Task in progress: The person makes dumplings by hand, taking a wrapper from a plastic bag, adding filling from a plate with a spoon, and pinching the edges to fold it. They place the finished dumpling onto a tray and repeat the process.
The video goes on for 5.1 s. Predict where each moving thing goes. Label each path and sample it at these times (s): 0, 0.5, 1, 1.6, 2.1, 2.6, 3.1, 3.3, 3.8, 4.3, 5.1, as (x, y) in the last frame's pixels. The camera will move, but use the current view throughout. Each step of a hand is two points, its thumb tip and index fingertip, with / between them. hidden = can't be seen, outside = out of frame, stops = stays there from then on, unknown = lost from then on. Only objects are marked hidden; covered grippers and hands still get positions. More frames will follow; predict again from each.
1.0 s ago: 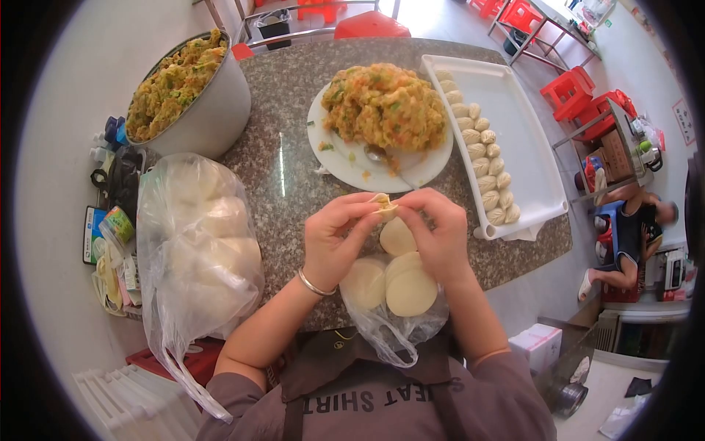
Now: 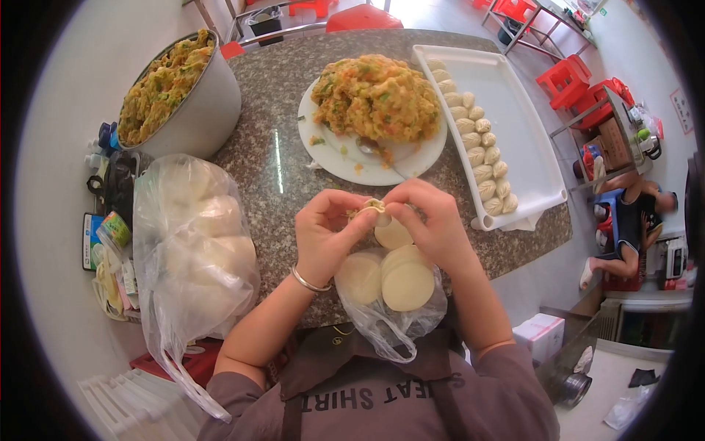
hand-pleated dumpling: (376, 212) (382, 214) (385, 214) (384, 213) (377, 210) (382, 215) (380, 216) (374, 217) (372, 211) (376, 210) (438, 162)
left hand: (369, 216)/(367, 198) (377, 221)/(372, 201) (374, 222)/(375, 212) (372, 216)/(372, 201) (373, 217)/(371, 207) (374, 220)/(374, 207) (370, 217)/(374, 209) (366, 213)/(365, 202) (361, 204)/(365, 199) (365, 208)/(377, 195) (367, 205)/(378, 194)
right hand: (391, 209)/(393, 205) (393, 210)/(398, 205) (393, 211)/(399, 206) (393, 206)/(397, 202) (386, 208)/(391, 204) (389, 207)/(392, 202) (386, 208)/(389, 202) (381, 209)/(384, 203) (379, 202)/(381, 196) (385, 202)/(389, 197) (435, 176)/(436, 149)

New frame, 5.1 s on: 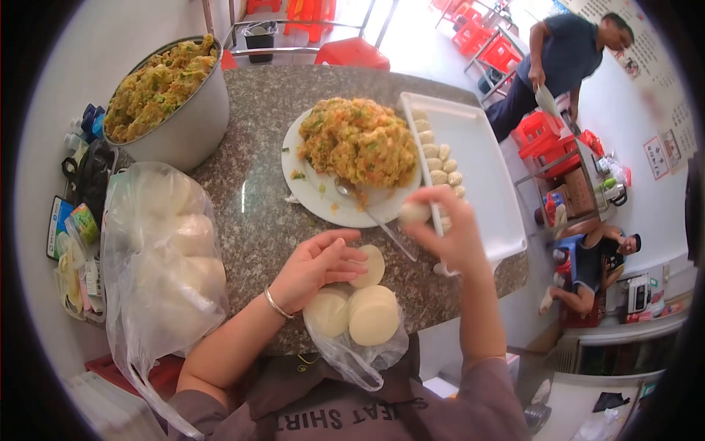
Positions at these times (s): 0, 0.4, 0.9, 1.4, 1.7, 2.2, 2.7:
hand-pleated dumpling: (414, 213) (444, 138) hidden hidden hidden hidden hidden
left hand: (343, 245)/(353, 235) (342, 247)/(352, 253) (343, 248)/(347, 250) (379, 336)/(386, 320) (352, 346)/(352, 318) (139, 379)/(112, 350) (234, 387)/(217, 359)
right hand: (410, 225)/(414, 201) (444, 130)/(442, 134) (421, 238)/(415, 232) (443, 281)/(437, 266) (431, 297)/(425, 281) (360, 345)/(358, 308) (180, 414)/(163, 390)

